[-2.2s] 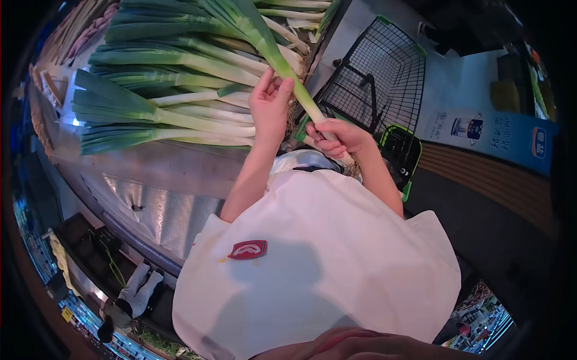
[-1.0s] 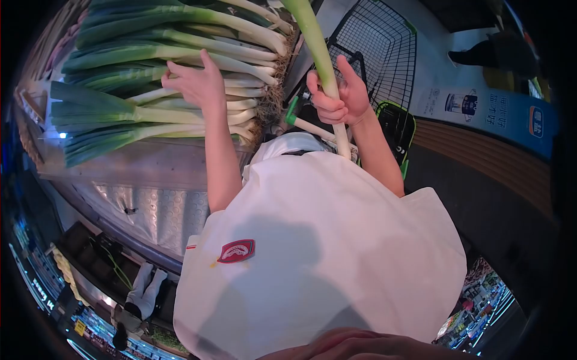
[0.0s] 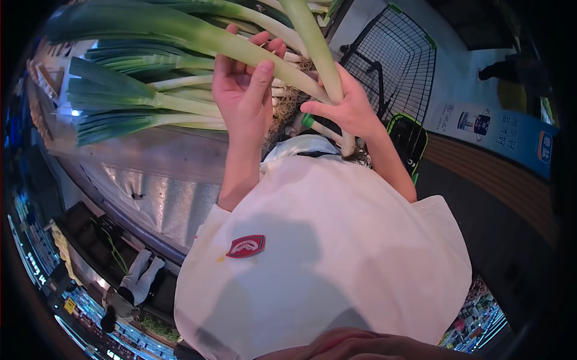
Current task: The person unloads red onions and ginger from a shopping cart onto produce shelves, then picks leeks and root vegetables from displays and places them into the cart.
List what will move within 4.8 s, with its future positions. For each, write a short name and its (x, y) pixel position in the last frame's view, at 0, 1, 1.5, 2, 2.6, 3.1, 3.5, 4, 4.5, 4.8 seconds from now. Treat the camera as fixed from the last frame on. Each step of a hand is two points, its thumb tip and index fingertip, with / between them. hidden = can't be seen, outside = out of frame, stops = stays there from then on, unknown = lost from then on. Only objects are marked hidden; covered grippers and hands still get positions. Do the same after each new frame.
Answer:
long green and white leek: (320, 54) (326, 56) (343, 62) (330, 61) (305, 58) (419, 104) (445, 128) (428, 121) (424, 109) (422, 108)
long green and white leek: (230, 46) (310, 42) (319, 54) (316, 46) (287, 53) (415, 107) (441, 127) (423, 119) (420, 108) (419, 108)
black wire shopping cart with green trim: (386, 76) (386, 76) (386, 76) (386, 76) (386, 76) (386, 76) (386, 76) (418, 90) (433, 84) (441, 80)
left hand: (268, 59)/(234, 28) (322, 57)/(305, 43) (326, 74)/(309, 46) (324, 62)/(308, 51) (338, 60)/(321, 45) (407, 101)/(415, 93) (414, 118)/(425, 111) (360, 125)/(360, 118) (366, 125)/(370, 114) (365, 124)/(369, 112)
right hand: (304, 104)/(307, 65) (315, 110)/(316, 83) (329, 124)/(332, 90) (324, 109)/(336, 87) (324, 106)/(336, 83) (451, 126)/(404, 115) (436, 153)/(411, 137) (397, 123)/(403, 126) (396, 120)/(406, 118) (405, 122)/(410, 115)

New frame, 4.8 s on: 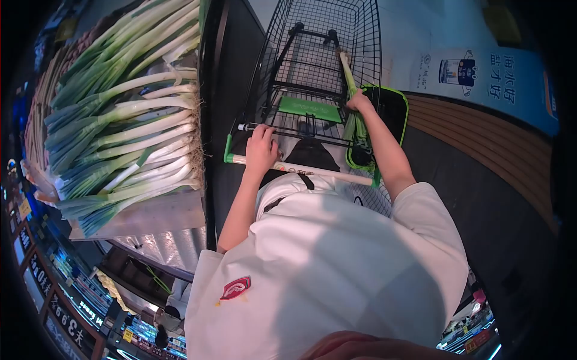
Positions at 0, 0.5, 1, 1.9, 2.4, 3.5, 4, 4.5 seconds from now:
thick leek with fanned leaves: (113, 197) (113, 197) (113, 197) (107, 199) (112, 182) (141, 152) (133, 159) (127, 187)
black wire shopping cart with green trim: (320, 65) (294, 77) (284, 83) stops
left hand: (274, 143)/(273, 129) (254, 161)/(254, 151) (178, 205)/(180, 203) (155, 227)/(157, 213) (158, 221)/(160, 211) (157, 209)/(158, 204) (131, 200)/(128, 207) (157, 201)/(154, 194)
right hand: (350, 104)/(359, 91) (340, 111)/(359, 100) (151, 181)/(150, 177) (93, 224)/(96, 227) (94, 215)/(95, 207) (117, 153)/(129, 157) (114, 170)/(119, 166) (115, 222)/(105, 212)

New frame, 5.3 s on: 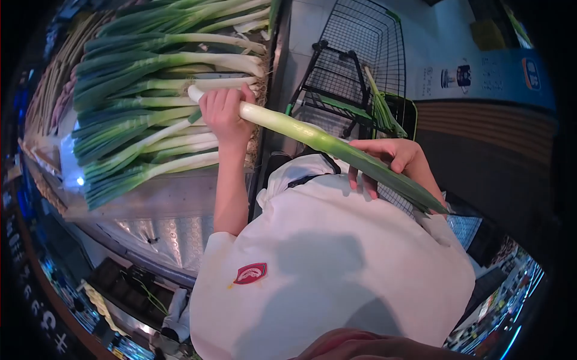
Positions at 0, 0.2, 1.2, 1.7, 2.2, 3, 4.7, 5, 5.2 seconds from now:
long green and white leek: (378, 97) (378, 97) (378, 97) (378, 97) (378, 97) (378, 97) (378, 97) (416, 41) (410, 22)
long green and white leek: (375, 101) (375, 101) (375, 101) (375, 101) (375, 101) (375, 101) (375, 101) (377, 54) (376, 41)
thick leek with fanned leaves: (311, 137) (391, 119) (409, 87) (415, 83) (419, 79) (409, 79) (407, 58) (402, 34) (396, 19)
black wire shopping cart with green trim: (353, 67) (353, 67) (373, 63) (370, 63) (372, 60) (375, 60) hidden (391, 8) outside
left hand: (246, 87)/(241, 101) (315, 65)/(305, 72) (337, 110)/(336, 101) (325, 112)/(322, 112) (333, 107)/(329, 109) (502, 83)/(492, 67) unknown
right hand: (396, 165)/(338, 160) (407, 174)/(373, 153) (384, 94)/(395, 89) (392, 93)/(403, 89) (396, 87)/(405, 82) (382, 89)/(394, 84) unknown

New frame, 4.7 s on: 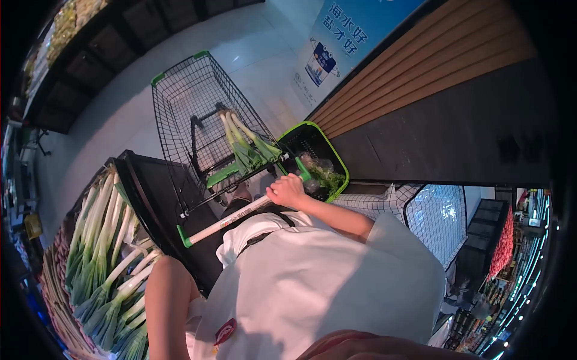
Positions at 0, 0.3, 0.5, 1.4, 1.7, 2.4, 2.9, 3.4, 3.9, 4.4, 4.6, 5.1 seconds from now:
long green and white leek: (255, 139) (232, 115) (213, 101) (175, 63) (167, 55) (136, 74) (112, 85) (93, 99) (80, 113) (125, 134) stops
long green and white leek: (244, 143) (223, 120) (206, 106) (171, 69) (163, 61) (136, 78) (113, 89) (94, 101) (81, 115) (127, 135) stops
thick leek with fanned leaves: (235, 148) (214, 125) (200, 111) (167, 75) (160, 67) (135, 84) (113, 94) (94, 106) (82, 119) (131, 142) stops
black wire shopping cart with green trim: hidden (186, 109) (174, 103) (147, 79) (142, 73) (115, 97) (96, 113) (83, 127) (75, 139) (81, 153) (80, 158) (78, 164)
loose green leek leaf: hidden hidden hidden hidden hidden (95, 200) (95, 200) (95, 200) (95, 200) (93, 203) (92, 207) (64, 224)

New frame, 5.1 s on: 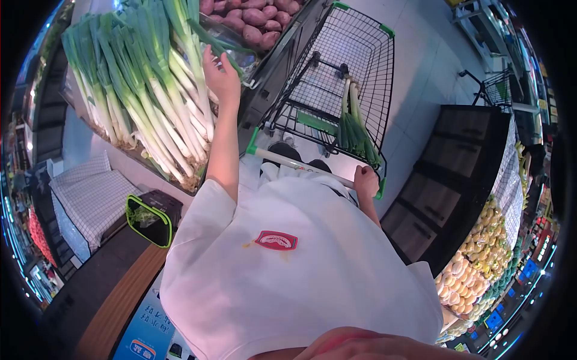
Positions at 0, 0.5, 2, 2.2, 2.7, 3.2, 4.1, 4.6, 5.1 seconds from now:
long green and white leek: (358, 120) (358, 120) (381, 66) (388, 58) (402, 40) (404, 29) (406, 5) outside outside
long green and white leek: (352, 121) (352, 121) (376, 66) (382, 57) (396, 39) (398, 28) (402, 5) outside outside
thick leek with fanned leaves: (344, 116) (344, 116) (368, 62) (374, 54) (389, 36) (391, 25) (397, 3) outside outside
black wire shopping cart with green trim: (335, 83) (335, 70) (361, 27) (369, 22) (383, 9) outside outside outside outside
loose green leek leaf: (206, 39) (222, 30) (192, 14) (192, 14) (192, 14) (192, 14) (192, 14) hidden hidden
left hand: (224, 56)/(208, 47) (235, 47)/(232, 43) (317, 73)/(308, 79) (323, 63)/(312, 67) (340, 34)/(333, 38) (354, 25)/(347, 29) outside outside outside
right hand: (361, 167)/(362, 172) (359, 148)/(361, 153) (388, 102)/(388, 110) (392, 90)/(392, 98) (405, 65)/(404, 72) (412, 54)/(412, 60) (419, 22)/(419, 28) (422, 15)/(423, 20) (416, 1)/(419, 6)

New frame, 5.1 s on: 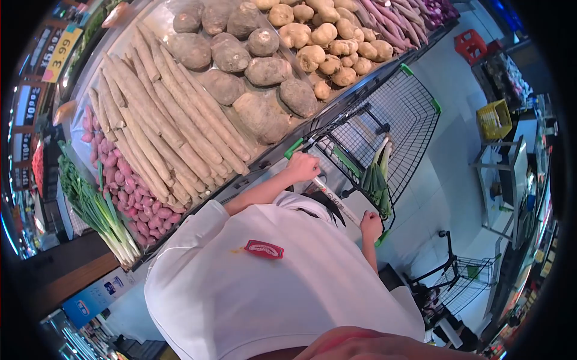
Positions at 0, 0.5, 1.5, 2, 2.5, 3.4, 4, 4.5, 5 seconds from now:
long green and white leek: (383, 173) (386, 153) hidden hidden hidden (363, 129) stops
long green and white leek: (379, 173) (384, 156) hidden hidden hidden (364, 135) stops
thick leek with fanned leaves: (372, 168) (379, 155) hidden hidden hidden (364, 136) stops
black wire shopping cart with green trim: (379, 135) (386, 127) (368, 98) stops
large brown taro root: (188, 20) (188, 20) (188, 20) (176, 24) (171, 24) (209, 55) (244, 60) (242, 62) (244, 65)
left hand: (317, 170)/(313, 168) (330, 155)/(329, 154) (263, 127)/(265, 125) (239, 121)/(242, 119) (240, 119)/(243, 118) (232, 84)/(200, 61) (233, 86)/(270, 77) (230, 80)/(254, 74) (231, 91)/(261, 82)
right hand: (369, 212)/(368, 219) (378, 197)/(378, 202) (202, 34)/(196, 20) (202, 23)/(169, 20) (192, 23)/(168, 18) (253, 39)/(239, 46) (259, 92)/(275, 45) (244, 72)/(268, 48) (251, 92)/(272, 55)

